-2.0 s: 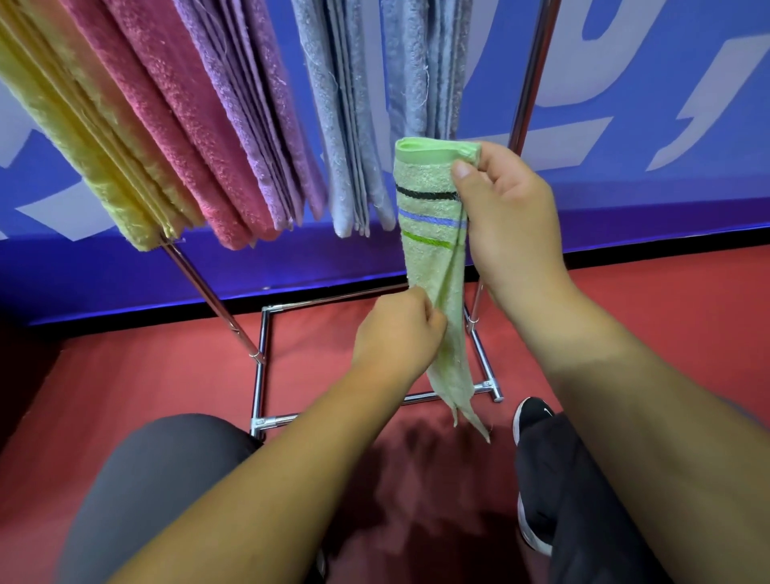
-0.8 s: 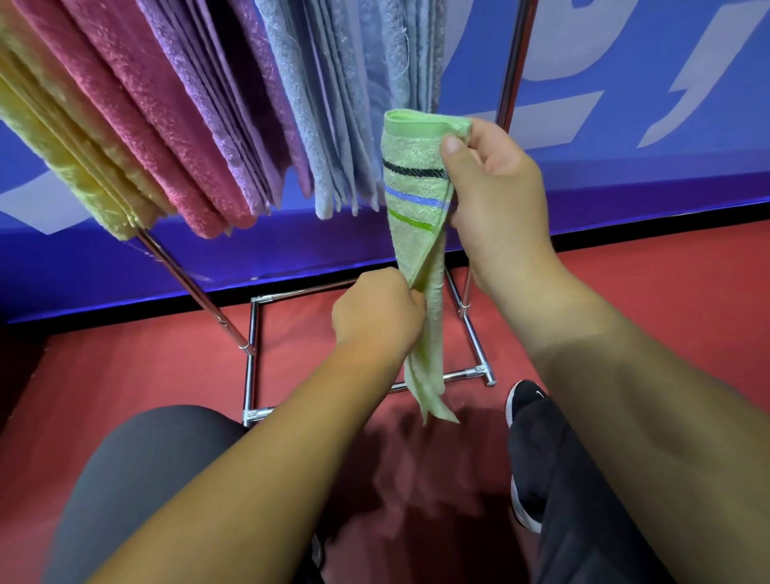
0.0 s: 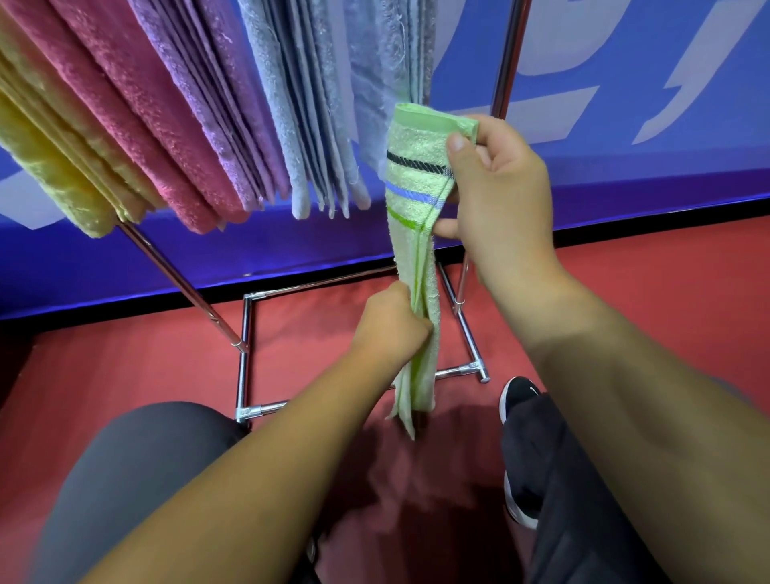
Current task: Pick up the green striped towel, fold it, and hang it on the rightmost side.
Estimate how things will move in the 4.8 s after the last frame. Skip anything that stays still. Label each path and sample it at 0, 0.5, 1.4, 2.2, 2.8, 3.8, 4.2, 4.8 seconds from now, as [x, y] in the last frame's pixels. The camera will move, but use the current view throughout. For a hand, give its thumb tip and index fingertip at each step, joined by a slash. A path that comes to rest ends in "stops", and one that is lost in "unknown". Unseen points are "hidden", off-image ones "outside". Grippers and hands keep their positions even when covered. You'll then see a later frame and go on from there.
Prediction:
green striped towel: [416, 263] [425, 262] [434, 258] [407, 315] [385, 293] [399, 285] [417, 302] [489, 246]
left hand: [426, 323]/[414, 314] [393, 311]/[389, 310] [434, 295]/[431, 271] [405, 262]/[420, 252] [360, 230]/[377, 238] [410, 298]/[398, 287] [389, 282]/[401, 290] [497, 76]/[483, 85]
right hand: [459, 147]/[441, 150] [470, 147]/[451, 147] [478, 144]/[460, 145] [435, 232]/[411, 267] [396, 239]/[385, 218] [429, 253]/[408, 208] [455, 258]/[447, 214] [541, 107]/[555, 117]

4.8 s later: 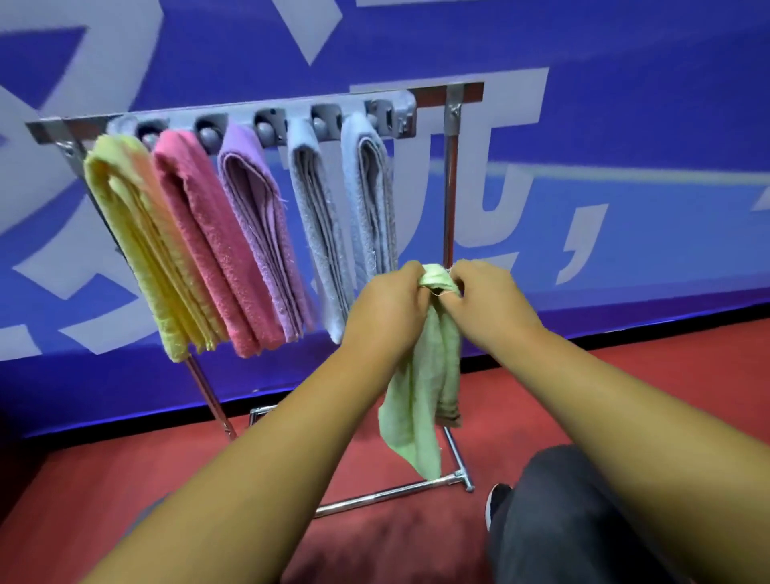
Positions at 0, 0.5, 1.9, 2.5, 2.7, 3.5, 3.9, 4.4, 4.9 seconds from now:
green striped towel: [427, 361] [466, 230] [425, 188] [423, 197] [427, 197] [425, 208] [427, 215] [419, 201] [417, 205]
left hand: [420, 283]/[416, 284] [425, 162]/[423, 162] [411, 207]/[403, 217] [409, 222]/[401, 237] [411, 194]/[401, 208] [404, 134]/[393, 131] [405, 135]/[395, 152] [416, 252]/[412, 257] [406, 270]/[412, 274]
right hand: [446, 292]/[453, 297] [488, 132]/[487, 128] [434, 212]/[438, 211] [435, 233]/[430, 228] [438, 229]/[436, 232] [440, 180]/[448, 199] [442, 199]/[447, 210] [433, 241]/[431, 236] [430, 277]/[428, 281]

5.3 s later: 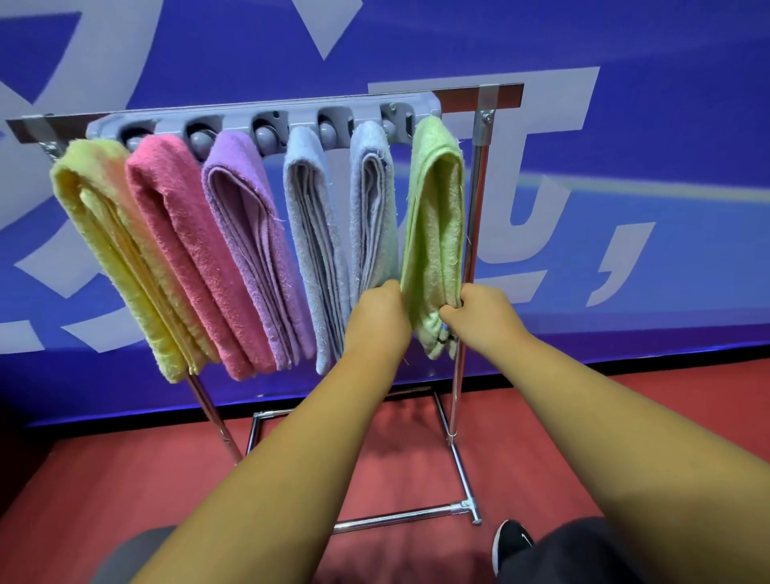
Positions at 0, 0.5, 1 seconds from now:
left hand: [388, 309]/[396, 306] [420, 317]/[422, 321] [424, 326]/[421, 339]

